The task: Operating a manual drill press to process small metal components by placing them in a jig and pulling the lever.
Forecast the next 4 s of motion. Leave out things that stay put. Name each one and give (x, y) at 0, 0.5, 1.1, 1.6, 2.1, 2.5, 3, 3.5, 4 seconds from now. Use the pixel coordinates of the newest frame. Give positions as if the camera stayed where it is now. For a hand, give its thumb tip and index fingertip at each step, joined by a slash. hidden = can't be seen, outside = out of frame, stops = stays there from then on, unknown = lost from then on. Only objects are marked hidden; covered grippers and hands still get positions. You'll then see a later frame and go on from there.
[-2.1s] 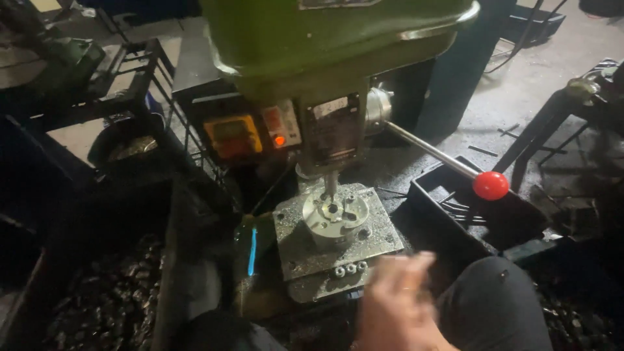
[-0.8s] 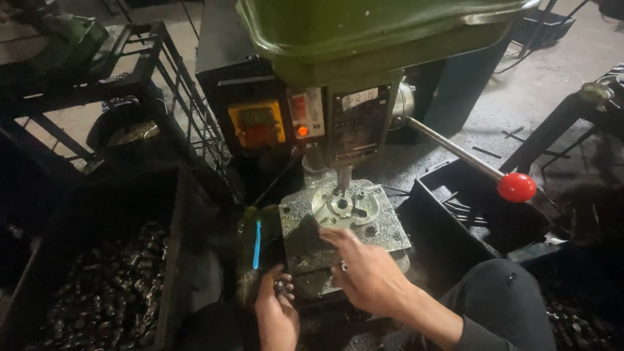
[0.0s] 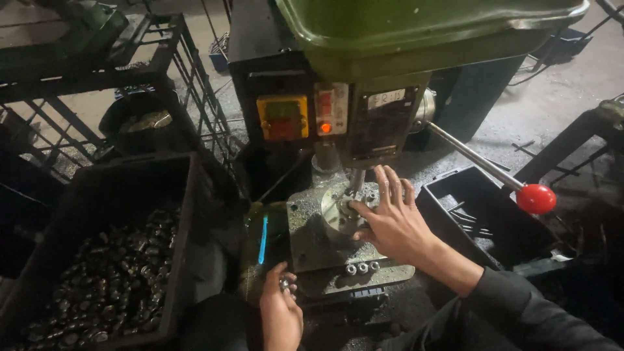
small metal cap nut: (286, 284) (287, 283) (287, 283) (290, 284) (305, 286) (307, 287) (305, 286) (307, 286) (306, 275)
left hand: (281, 290)/(287, 265) (282, 289)/(289, 264) (283, 288)/(288, 265) (286, 293)/(290, 266) (307, 295)/(303, 261) (305, 300)/(305, 261) (305, 299)/(301, 262) (305, 301)/(302, 261) (314, 281)/(302, 254)
right hand: (352, 234)/(351, 203) (354, 223)/(359, 204) (341, 230)/(355, 216) (345, 236)/(346, 210) (353, 220)/(353, 208) (345, 228)/(352, 215) (342, 231)/(358, 218) (341, 232)/(351, 212) (357, 248)/(352, 231)

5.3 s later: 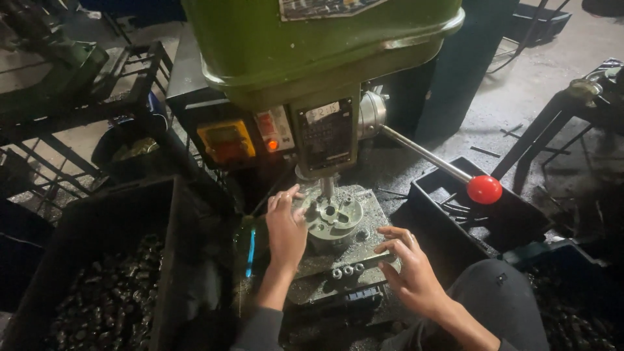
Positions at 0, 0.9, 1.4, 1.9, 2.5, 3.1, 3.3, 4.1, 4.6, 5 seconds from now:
blue toothbrush: (252, 252) (252, 252) (252, 252) (252, 252) (253, 245) (243, 234) (240, 223) (296, 235) (323, 231) (322, 232)
drill press feed lever with red knob: (432, 159) (432, 159) (432, 159) (432, 159) (432, 159) (432, 159) (432, 159) (440, 156) (387, 165) (426, 141)
small metal cap nut: (301, 205) (320, 204) (329, 209) stops
left hand: (299, 211)/(301, 191) (326, 209)/(318, 183) (327, 207)/(322, 180) (272, 257)/(261, 239) (264, 259)/(248, 245) (253, 274)/(237, 240) (247, 260)/(235, 235) (295, 260)/(298, 241) (325, 259)/(320, 235) (321, 264)/(317, 234)
right hand: (382, 264)/(376, 255) (383, 250)/(380, 249) (373, 243)/(363, 238) (366, 253)/(352, 244) (380, 271)/(373, 258) (382, 284)/(376, 270) (381, 283)/(376, 272) (450, 44)/(447, 35) (540, 48)/(500, 53) (516, 186)/(507, 129)

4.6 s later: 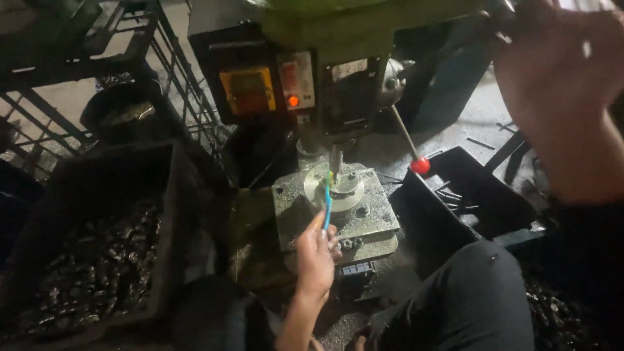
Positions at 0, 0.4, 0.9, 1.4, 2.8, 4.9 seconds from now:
blue toothbrush: (328, 203) (328, 202) (254, 212) stops
drill press feed lever with red knob: (406, 135) (447, 112) (436, 128) (430, 137) stops
left hand: (329, 230)/(324, 208) (326, 234)/(322, 206) (252, 248)/(228, 211) (248, 233)/(239, 207) (264, 219)/(245, 206) (334, 278)/(328, 255)
right hand: (580, 17)/(540, 19) (533, 160)/(532, 102) (481, 187)/(498, 147) (463, 206)/(456, 176) (360, 243)/(350, 241) (362, 234)/(347, 219)

